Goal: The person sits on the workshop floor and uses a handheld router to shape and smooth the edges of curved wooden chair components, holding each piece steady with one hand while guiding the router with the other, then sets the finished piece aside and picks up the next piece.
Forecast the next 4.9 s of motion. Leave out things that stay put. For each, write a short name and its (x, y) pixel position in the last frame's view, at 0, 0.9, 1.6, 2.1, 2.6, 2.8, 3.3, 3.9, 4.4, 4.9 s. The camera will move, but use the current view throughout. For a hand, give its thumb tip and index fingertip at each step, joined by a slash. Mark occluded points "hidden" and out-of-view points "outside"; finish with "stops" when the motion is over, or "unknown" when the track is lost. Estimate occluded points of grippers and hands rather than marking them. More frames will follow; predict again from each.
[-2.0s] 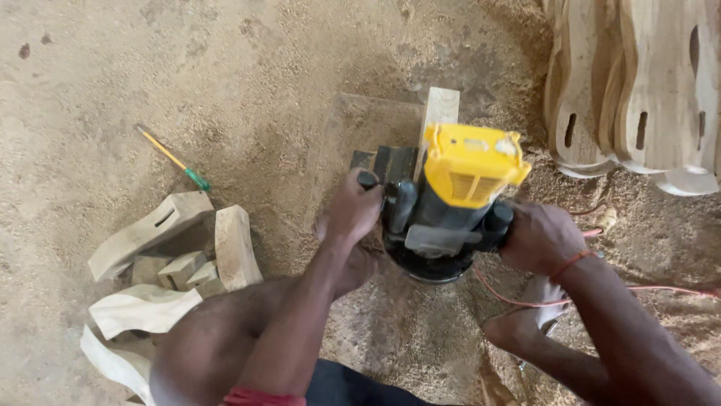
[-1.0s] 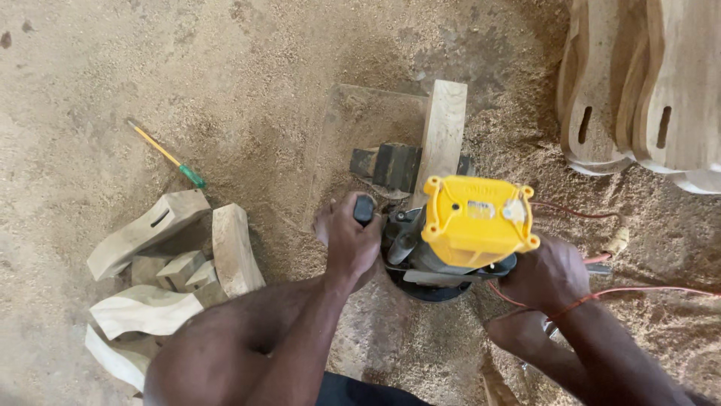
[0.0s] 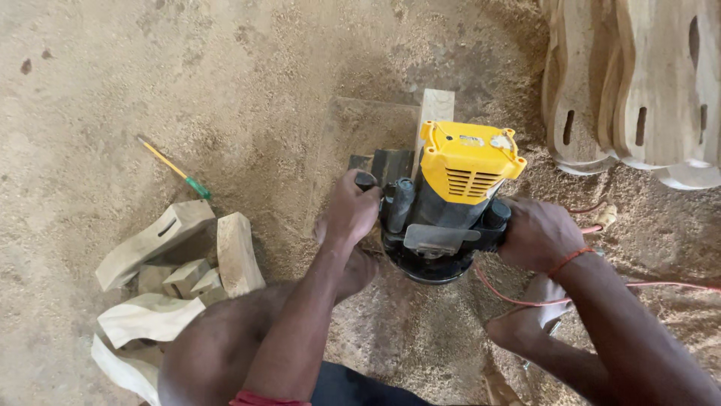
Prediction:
yellow and black handheld router: (451, 201) (449, 204) (451, 203) (444, 239) (455, 195) (464, 185) (509, 176) (490, 192) (481, 201) (484, 171)
left hand: (377, 192)/(377, 187) (380, 192)/(375, 192) (380, 193)/(380, 187) (373, 219)/(369, 214) (391, 177)/(379, 175) (394, 173)/(391, 185) (418, 147)/(405, 128) (406, 177)/(404, 176) (398, 193)/(390, 184) (401, 167)/(401, 174)
right hand: (497, 235)/(499, 219) (496, 236)/(500, 220) (494, 236)/(502, 220) (481, 258)/(488, 238) (501, 231)/(509, 219) (510, 227)/(515, 212) (568, 199)/(575, 197) (518, 220)/(524, 207) (511, 233)/(511, 217) (503, 210)/(505, 192)

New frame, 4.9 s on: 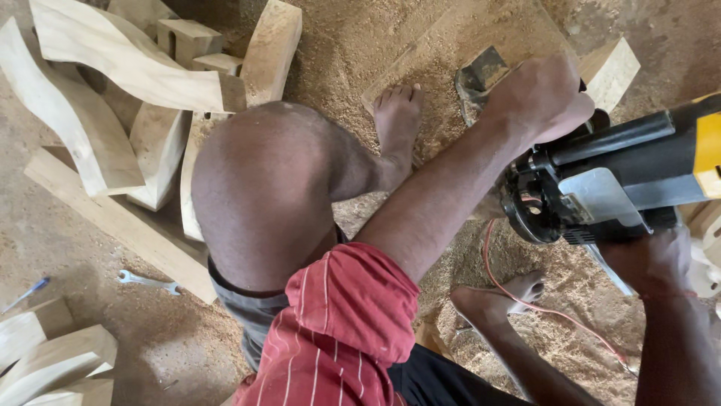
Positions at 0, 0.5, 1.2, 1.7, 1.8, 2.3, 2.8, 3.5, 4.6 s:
yellow and black handheld router: (636, 169) (590, 199) (637, 162) (601, 179) (585, 192) (622, 165) (648, 153) (589, 187) (573, 190)
left hand: (568, 104)/(560, 111) (526, 138)/(521, 119) (561, 98)/(556, 107) (538, 120)/(530, 102) (523, 130)/(517, 111) (557, 102)/(548, 102) (575, 91)/(568, 97) (531, 126)/(524, 108) (528, 129)/(520, 107)
right hand: (593, 214)/(608, 200) (573, 234)/(585, 224) (589, 216)/(607, 199) (579, 227)/(589, 213) (570, 235)/(577, 222) (588, 216)/(603, 204) (599, 212)/(613, 194) (573, 229)/(586, 213) (567, 231)/(578, 217)

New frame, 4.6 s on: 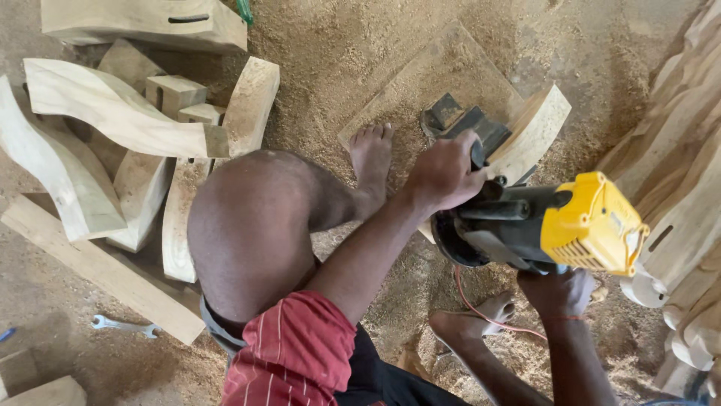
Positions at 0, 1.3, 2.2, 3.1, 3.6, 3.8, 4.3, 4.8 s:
yellow and black handheld router: (530, 223) (536, 222) (557, 197) (569, 179) (544, 205) (538, 216) (571, 182) (561, 190)
left hand: (485, 172)/(477, 154) (485, 170)/(476, 148) (502, 149)/(497, 139) (510, 133)/(507, 137) (489, 157)/(481, 141) (486, 169)/(478, 143) (510, 133)/(504, 139) (501, 143)/(498, 139)
right hand: (530, 259)/(538, 246) (528, 256)/(538, 242) (543, 240)/(563, 226) (552, 229)/(564, 209) (539, 248)/(545, 239) (532, 250)/(546, 236) (554, 229)/(561, 208) (552, 235)/(565, 227)

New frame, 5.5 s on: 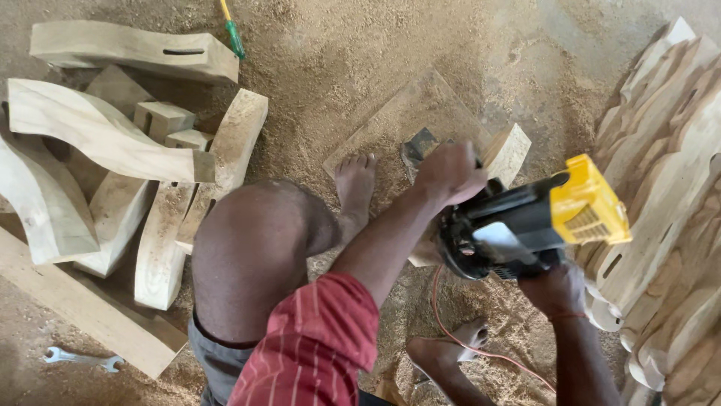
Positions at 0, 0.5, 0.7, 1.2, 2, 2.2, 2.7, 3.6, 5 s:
yellow and black handheld router: (527, 220) (522, 228) (505, 240) (534, 216) (510, 235) (527, 218) (517, 230) (534, 211) (516, 228)
left hand: (473, 179)/(468, 176) (472, 183)/(469, 171) (460, 198)/(452, 180) (482, 173)/(478, 172) (464, 192)/(455, 173) (477, 175)/(472, 175) (470, 185)/(464, 172) (481, 170)/(475, 174) (467, 186)/(461, 170)
right hand: (520, 263)/(531, 248) (515, 268)/(524, 258) (508, 278)/(514, 271) (522, 258)/(532, 241) (510, 274)/(513, 265) (522, 263)/(533, 243) (515, 269)/(522, 261) (526, 260)/(536, 245) (512, 269)/(518, 257)

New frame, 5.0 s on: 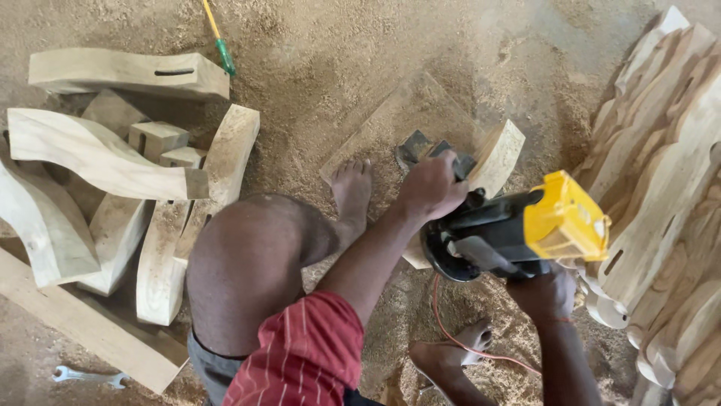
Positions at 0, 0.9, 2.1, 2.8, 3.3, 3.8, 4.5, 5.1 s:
yellow and black handheld router: (511, 228) (525, 216) (515, 223) (525, 206) (489, 230) (506, 202) (485, 228) (502, 199)
left hand: (460, 189)/(453, 173) (471, 176)/(467, 170) (466, 182)/(458, 165) (473, 165)/(470, 167) (447, 187)/(446, 173) (460, 157)/(454, 150) (437, 183)/(437, 177) (459, 153)/(453, 146)
right hand: (511, 269)/(517, 256) (522, 261)/(530, 253) (517, 264)/(524, 254) (523, 250)/(537, 234) (506, 265)/(511, 255) (518, 252)/(526, 239) (499, 265)/(505, 261) (512, 244)/(523, 239)

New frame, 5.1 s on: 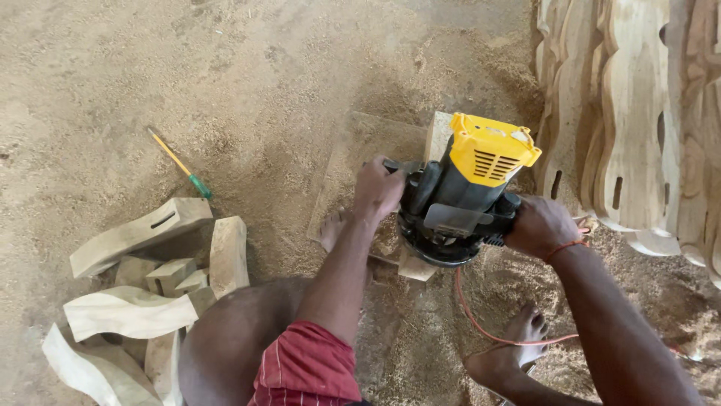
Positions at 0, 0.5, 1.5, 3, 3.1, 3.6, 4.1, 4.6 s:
yellow and black handheld router: (464, 192) (459, 222) (453, 223) (459, 193) (460, 189) (453, 222) (462, 186) (456, 208)
left hand: (402, 174)/(398, 169) (396, 203)/(395, 197) (392, 201)/(391, 195) (399, 170)/(398, 169) (403, 166)/(401, 164) (392, 200)/(390, 194) (402, 164)/(401, 165) (395, 188)/(394, 187)
right hand: (499, 227)/(509, 217) (499, 242)/(498, 236) (497, 242)/(498, 242) (493, 224)/(501, 216) (490, 221)/(500, 211) (498, 243)/(498, 241) (494, 217)/(503, 209) (496, 232)/(497, 223)

